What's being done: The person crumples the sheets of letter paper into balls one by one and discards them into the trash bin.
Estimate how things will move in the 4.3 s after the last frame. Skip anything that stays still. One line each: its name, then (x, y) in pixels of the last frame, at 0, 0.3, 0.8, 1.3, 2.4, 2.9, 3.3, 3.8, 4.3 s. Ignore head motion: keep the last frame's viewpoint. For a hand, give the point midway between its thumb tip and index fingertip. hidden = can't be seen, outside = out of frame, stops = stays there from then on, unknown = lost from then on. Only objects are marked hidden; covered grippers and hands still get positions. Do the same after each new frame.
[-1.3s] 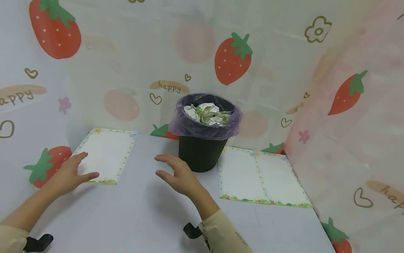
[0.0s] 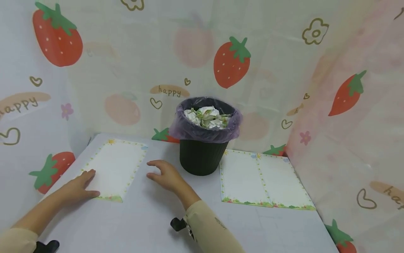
white letter paper with floral border: (115, 169) (119, 175) (129, 183) (134, 188) (138, 190) (138, 188) (137, 187) (137, 188) (137, 184)
left hand: (103, 179) (108, 185) (117, 194) (125, 199) (117, 195) (117, 195) (117, 195) (118, 194) (117, 184)
right hand: (149, 166) (145, 168) (150, 173) (157, 179) (163, 171) (162, 172) (166, 166) (161, 179) (162, 178)

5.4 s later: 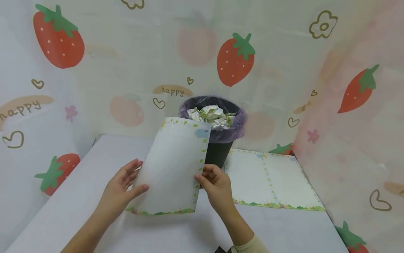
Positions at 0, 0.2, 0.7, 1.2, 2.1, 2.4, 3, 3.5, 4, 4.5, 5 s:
white letter paper with floral border: (172, 167) (178, 164) (191, 166) (191, 165) (197, 174) (199, 181) (208, 185) (203, 184) (186, 194) (191, 196) (193, 197)
left hand: (146, 169) (151, 164) (171, 160) (180, 160) (189, 168) (191, 174) (198, 180) (194, 181) (189, 171) (193, 171) (194, 173)
right hand: (194, 170) (200, 168) (206, 165) (204, 165) (198, 177) (193, 183) (199, 181) (198, 170) (193, 178) (195, 185) (197, 182)

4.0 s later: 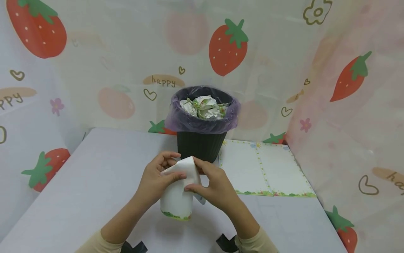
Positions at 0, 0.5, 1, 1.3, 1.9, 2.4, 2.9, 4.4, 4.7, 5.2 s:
white letter paper with floral border: (180, 187) (185, 189) (187, 189) (192, 189) (188, 185) (184, 178) (187, 185) (180, 187) (181, 185) (189, 175)
left hand: (182, 163) (186, 164) (187, 165) (188, 174) (183, 171) (179, 168) (181, 174) (174, 168) (177, 169) (182, 164)
right hand: (186, 171) (189, 178) (190, 175) (194, 172) (192, 172) (187, 168) (185, 178) (182, 192) (182, 184) (189, 179)

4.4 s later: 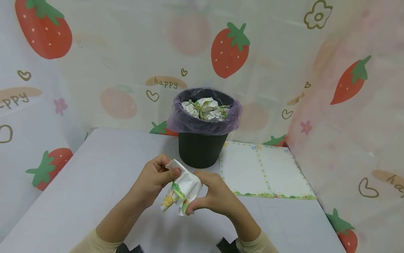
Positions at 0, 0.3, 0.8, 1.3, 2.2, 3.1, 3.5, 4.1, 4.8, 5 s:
white letter paper with floral border: (182, 188) (182, 185) (191, 176) (194, 172) (194, 174) (193, 175) (191, 175) (196, 178) (195, 174) (192, 172)
left hand: (176, 168) (179, 169) (184, 164) (193, 175) (188, 172) (190, 170) (189, 169) (195, 179) (197, 176) (194, 172)
right hand: (184, 192) (184, 185) (191, 180) (192, 176) (190, 174) (189, 172) (192, 169) (190, 180) (186, 172) (188, 169)

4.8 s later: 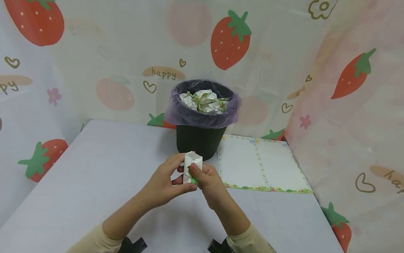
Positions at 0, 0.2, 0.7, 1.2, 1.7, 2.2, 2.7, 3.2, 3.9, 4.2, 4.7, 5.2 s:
white letter paper with floral border: (193, 168) (189, 166) (189, 168) (185, 166) (186, 168) (184, 173) (188, 171) (190, 167) (189, 171) (190, 170) (190, 167) (189, 166)
left hand: (195, 170) (191, 166) (189, 164) (184, 162) (184, 164) (183, 166) (187, 163) (186, 161) (187, 166) stops

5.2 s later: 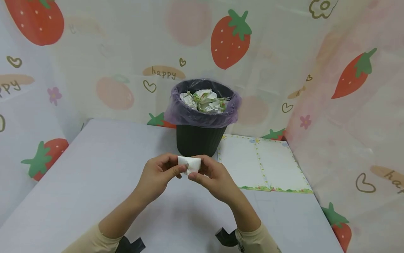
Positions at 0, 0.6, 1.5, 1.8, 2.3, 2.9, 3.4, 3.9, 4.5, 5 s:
white letter paper with floral border: (189, 165) (189, 163) (191, 159) (196, 154) (199, 154) (200, 154) (198, 155) (199, 155) (216, 128) (217, 105)
left hand: (185, 165) (184, 166) (187, 163) (181, 154) (172, 127) (178, 104) (181, 97) stops
right hand: (188, 166) (189, 164) (193, 159) (198, 153) (200, 151) (201, 152) (199, 152) (200, 151) (215, 126) (217, 106)

